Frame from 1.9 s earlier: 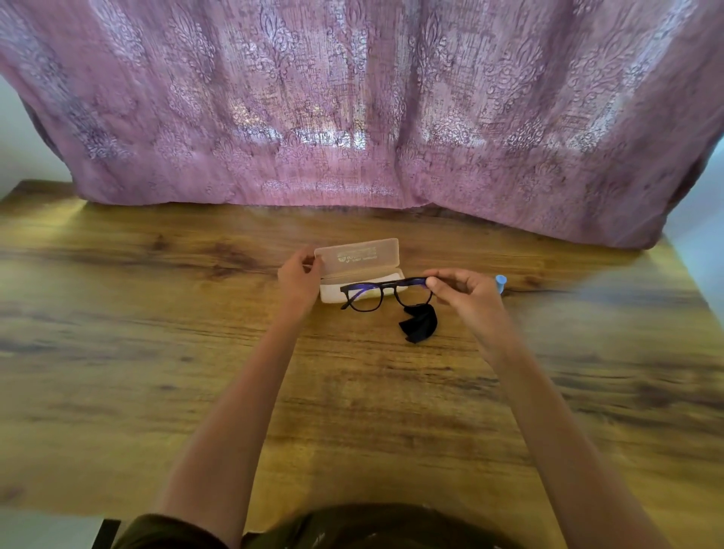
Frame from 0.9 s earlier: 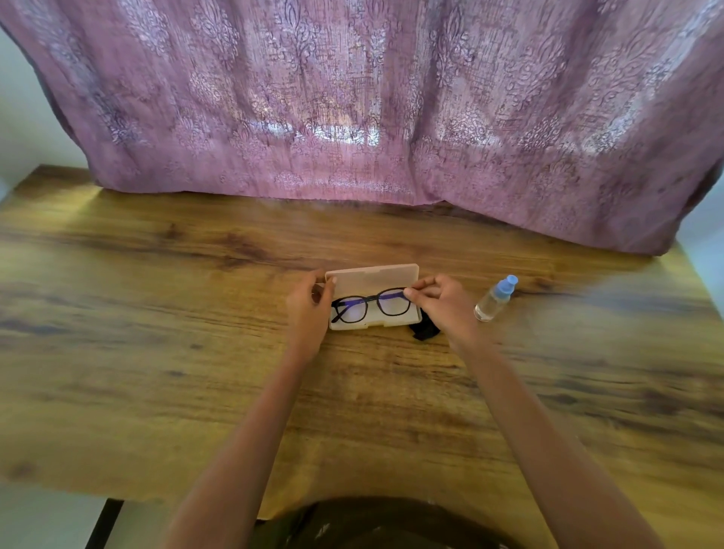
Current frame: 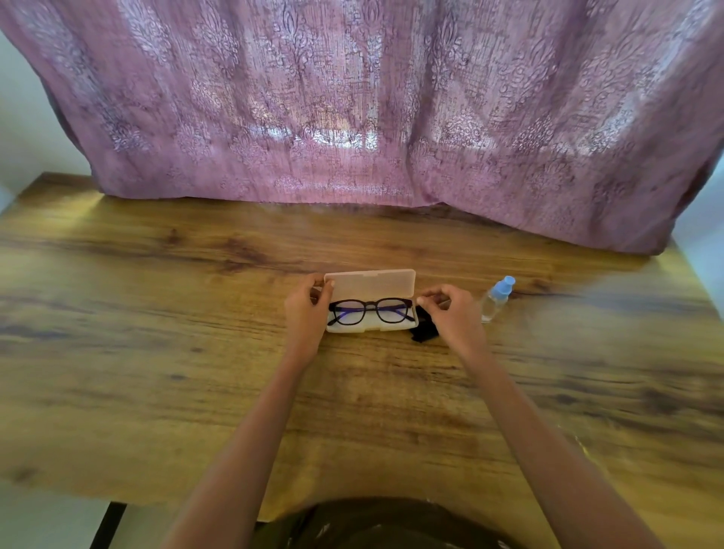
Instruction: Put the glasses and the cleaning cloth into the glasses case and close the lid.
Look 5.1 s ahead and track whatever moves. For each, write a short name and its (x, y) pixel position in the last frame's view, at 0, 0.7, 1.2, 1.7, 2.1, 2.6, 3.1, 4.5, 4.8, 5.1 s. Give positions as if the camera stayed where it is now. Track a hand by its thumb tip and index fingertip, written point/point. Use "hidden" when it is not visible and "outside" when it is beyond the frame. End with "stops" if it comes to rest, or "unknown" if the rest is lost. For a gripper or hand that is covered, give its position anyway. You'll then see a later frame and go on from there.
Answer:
black cleaning cloth: (424, 326) (435, 316) (426, 292) (405, 290) (407, 290) (409, 293) (404, 288) (401, 297) (401, 302) (408, 291)
left hand: (329, 280)/(327, 278) (329, 280)/(325, 274) (321, 265)/(316, 264) (401, 273)/(407, 270) (402, 273)/(409, 270) (389, 266)/(399, 273) (399, 273)/(406, 261) (387, 282)/(393, 266) (394, 280)/(394, 264) (400, 279)/(404, 278)
right hand: (419, 297)/(421, 294) (438, 308)/(444, 300) (426, 295)/(438, 278) (415, 290)/(415, 274) (421, 279)/(421, 272) (420, 287)/(426, 263) (418, 280)/(400, 283) (429, 289)/(410, 291) (403, 296)/(402, 284) (413, 285)/(412, 280)

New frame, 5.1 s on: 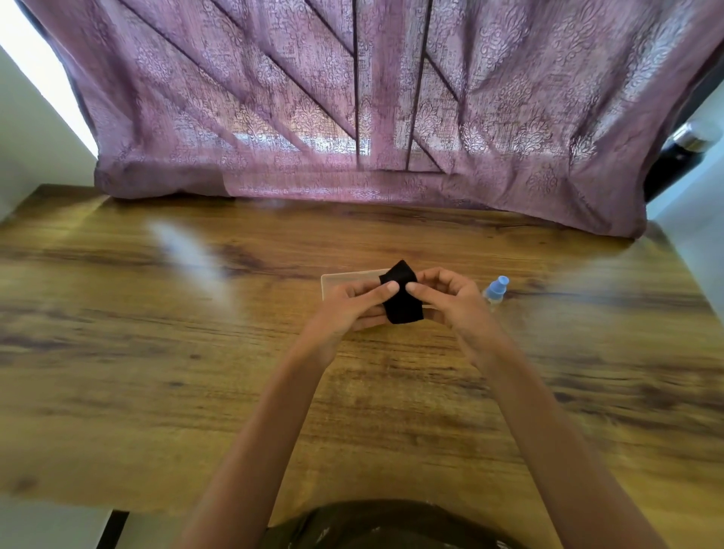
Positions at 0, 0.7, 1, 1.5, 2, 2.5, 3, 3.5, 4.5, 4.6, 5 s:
black-framed glasses: (366, 304) (366, 304) (366, 304) (366, 304) (366, 304) (366, 304) (366, 304) (376, 313) stops
translucent plastic glasses case: (364, 295) (364, 295) (364, 295) (364, 295) (364, 295) (364, 295) (364, 295) (378, 303) stops
black cleaning cloth: (402, 293) (400, 292) (398, 293) (397, 304) (398, 301) (393, 300) (407, 296) (395, 305) (387, 314) stops
left hand: (395, 282)/(400, 281) (397, 292)/(398, 288) (392, 292)/(400, 278) (388, 281)/(398, 284) (392, 294)/(392, 281) (381, 293)/(382, 286) (330, 287)/(310, 275) (339, 287)/(338, 281) (343, 289)/(343, 283) (344, 289)/(343, 282) (344, 291)/(343, 275)
right hand: (408, 287)/(407, 282) (407, 291)/(408, 274) (408, 290)/(406, 278) (414, 297)/(404, 294) (404, 299)/(406, 289) (402, 298)/(404, 291) (416, 293)/(419, 285) (406, 301)/(408, 292) (391, 314)/(388, 293) (390, 309)/(392, 289) (396, 343)/(398, 268)

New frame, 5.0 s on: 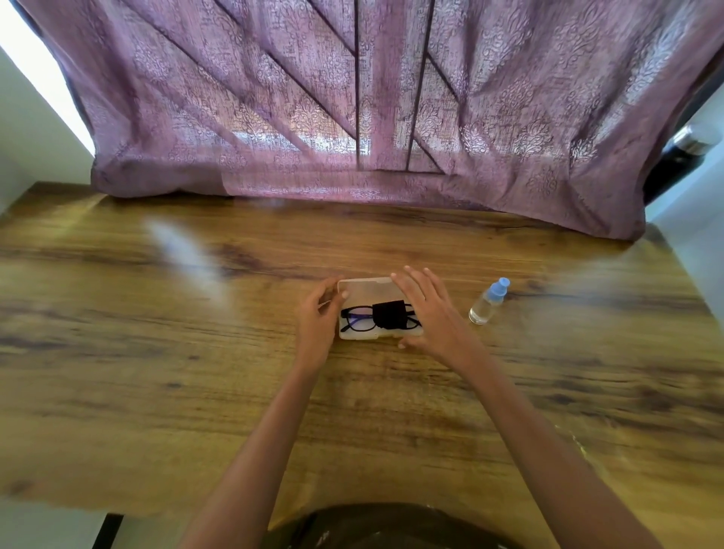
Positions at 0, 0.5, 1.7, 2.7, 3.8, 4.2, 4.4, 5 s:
translucent plastic glasses case: (382, 308) (382, 310) (380, 314) (387, 317) (389, 265) stops
small spray bottle with blue cap: (489, 301) (489, 301) (489, 301) (489, 301) (489, 301) (489, 301) (490, 299) (469, 264)
left hand: (345, 292)/(344, 276) (367, 334)/(347, 284) (349, 328)/(357, 296) (360, 331)/(354, 295) (365, 281)/(355, 246) stops
right hand: (396, 345)/(398, 270) (398, 340)/(398, 280) (404, 329)/(402, 301) (407, 337)/(409, 293) (415, 268)/(414, 247) (477, 267)/(489, 252) (475, 300)/(503, 275) (452, 275)/(464, 264)

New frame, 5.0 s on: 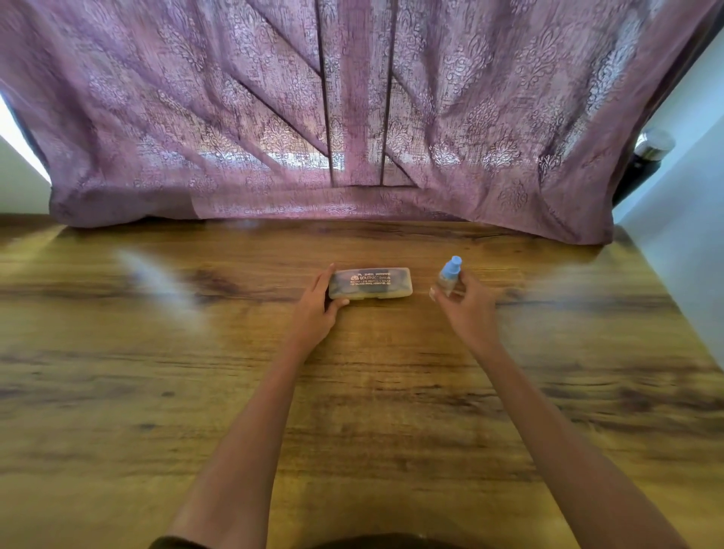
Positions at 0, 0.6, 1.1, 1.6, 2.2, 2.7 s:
small spray bottle with blue cap: (447, 278) (432, 271) stops
left hand: (344, 299)/(333, 263) (344, 299)/(331, 262) (342, 305)/(323, 267) (340, 320)/(315, 288) (356, 333)/(334, 301) (375, 343)/(360, 312)
right hand: (431, 289)/(443, 277) (418, 285)/(433, 268) (423, 307)/(446, 281) (409, 336)/(423, 308) (388, 328)/(409, 293) (386, 339)/(402, 310)

